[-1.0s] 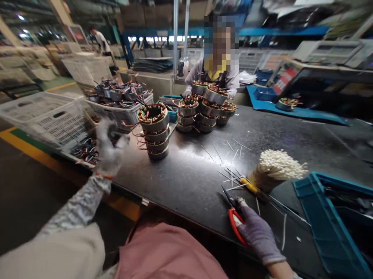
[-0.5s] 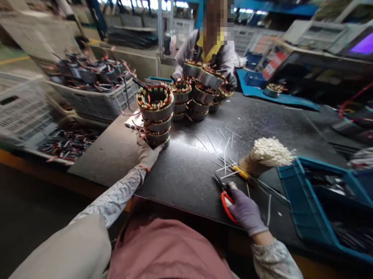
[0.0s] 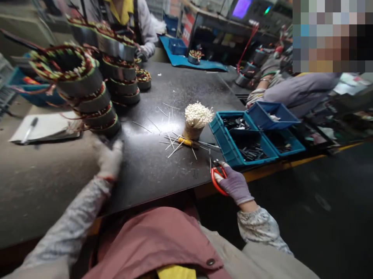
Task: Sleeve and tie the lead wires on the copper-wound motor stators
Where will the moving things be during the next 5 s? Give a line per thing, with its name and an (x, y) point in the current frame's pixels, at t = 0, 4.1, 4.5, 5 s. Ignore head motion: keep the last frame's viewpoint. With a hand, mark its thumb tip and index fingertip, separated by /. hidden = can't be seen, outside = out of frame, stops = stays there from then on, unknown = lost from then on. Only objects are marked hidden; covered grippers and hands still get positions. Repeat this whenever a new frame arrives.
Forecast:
stack of copper-wound stators: (82, 93) (84, 84) stops
red-handled scissors: (216, 172) (220, 157) stops
yellow-handled tool: (185, 141) (182, 145) (191, 139) (225, 168)
loose white tie scraps: (173, 143) (173, 143) (173, 135) (165, 145)
left hand: (122, 140)/(100, 130) (165, 144)/(165, 140) (172, 134)/(172, 127) (183, 118)/(180, 111)
right hand: (214, 171)/(218, 161) (215, 189)/(211, 191) (202, 156)/(197, 148) (226, 175)/(223, 172)

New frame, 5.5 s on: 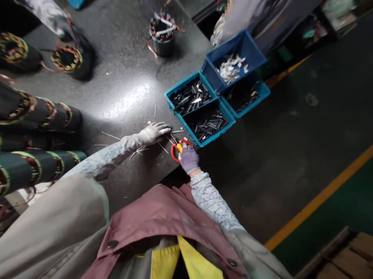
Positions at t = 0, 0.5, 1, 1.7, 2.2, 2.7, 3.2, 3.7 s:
red-handled scissors: (178, 149) (182, 155) (188, 170) (179, 144) (172, 137) (178, 137) stops
yellow-handled tool: (180, 147) (187, 153) (194, 169) (184, 143) (174, 134) (179, 139) stops
loose white tie scraps: (139, 150) (139, 150) (155, 141) (149, 140) (153, 148) (143, 153) (143, 153) (148, 152)
left hand: (163, 138)/(171, 129) (179, 139)/(183, 135) (155, 125)/(159, 121) (149, 143)/(154, 135) (148, 152)/(149, 141) (125, 149)/(119, 138) (132, 163)/(117, 149) (146, 160)/(142, 145)
right hand: (181, 154)/(184, 145) (182, 159)/(180, 152) (193, 166)/(186, 163) (181, 150)/(185, 142) (165, 144)/(171, 132) (141, 134)/(141, 127) (152, 114)/(155, 106) (151, 153)/(144, 141)

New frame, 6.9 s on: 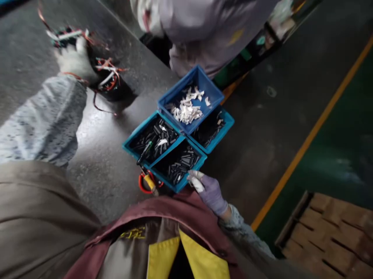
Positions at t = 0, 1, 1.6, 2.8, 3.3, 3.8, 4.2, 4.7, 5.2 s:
copper-wound stator with white sleeves: (71, 43) (79, 211) (77, 223) stops
copper-wound stator with white sleeves: (112, 84) (112, 84) (112, 84) (127, 204) (128, 202) (126, 205) (125, 209) (122, 214) (114, 222)
left hand: (112, 68)/(81, 32) (104, 219)/(85, 202) (108, 221)/(110, 204) (134, 229)/(129, 210) (133, 230)/(135, 212) (133, 230)/(136, 212) (133, 230)/(137, 212) (134, 229)/(137, 212) (128, 241)/(134, 223)
right hand: (192, 177)/(186, 172) (174, 165)/(176, 158) (173, 172)/(175, 166) (175, 162)/(174, 162) (139, 220)/(144, 207) (133, 219)/(142, 206) (133, 216)/(141, 205) (136, 218)/(137, 209) (125, 220)/(129, 222)

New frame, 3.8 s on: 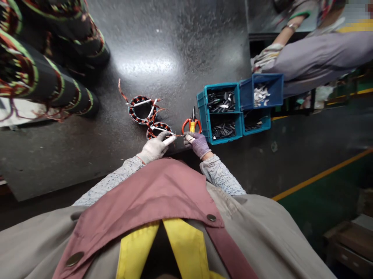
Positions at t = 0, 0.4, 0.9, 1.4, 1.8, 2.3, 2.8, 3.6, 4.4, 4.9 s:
copper-wound stator with white sleeves: (142, 110) (142, 110) (142, 110) (142, 110) (147, 110) stops
left hand: (166, 147)/(175, 137) (167, 147)/(175, 137) (167, 147)/(175, 138) (162, 150)/(171, 142) (149, 104)/(144, 93) (151, 103)/(155, 98) (153, 104)/(160, 99) (165, 114)/(168, 110) (162, 117)/(167, 113) (162, 116)/(166, 113)
right hand: (183, 134)/(185, 134) (181, 134)/(184, 134) (179, 138)/(179, 134) (170, 134)/(169, 139) (192, 116)/(187, 111) (169, 100)/(163, 95) (166, 108)/(168, 110) (214, 111)/(213, 109) (210, 108)/(213, 108) (224, 102)/(225, 104)

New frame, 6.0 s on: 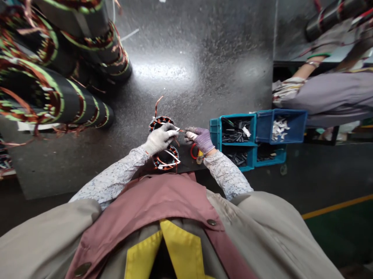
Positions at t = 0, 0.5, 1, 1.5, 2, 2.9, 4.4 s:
right hand: (182, 132)/(185, 131) (184, 132)/(183, 130) (186, 133)/(186, 132) (185, 133)/(185, 131) (183, 131)/(184, 131) (248, 137)/(246, 131) (186, 133)/(187, 135)

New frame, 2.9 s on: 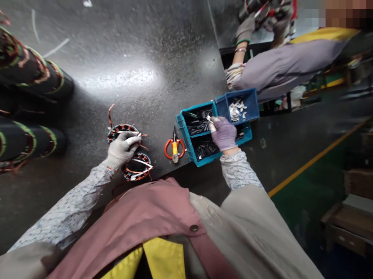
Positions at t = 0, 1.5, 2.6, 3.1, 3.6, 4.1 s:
right hand: (210, 125)/(209, 120) (149, 137)/(153, 138) (150, 140)/(150, 139) (148, 137)/(152, 137) (145, 135)/(150, 135) (144, 135)/(148, 134)

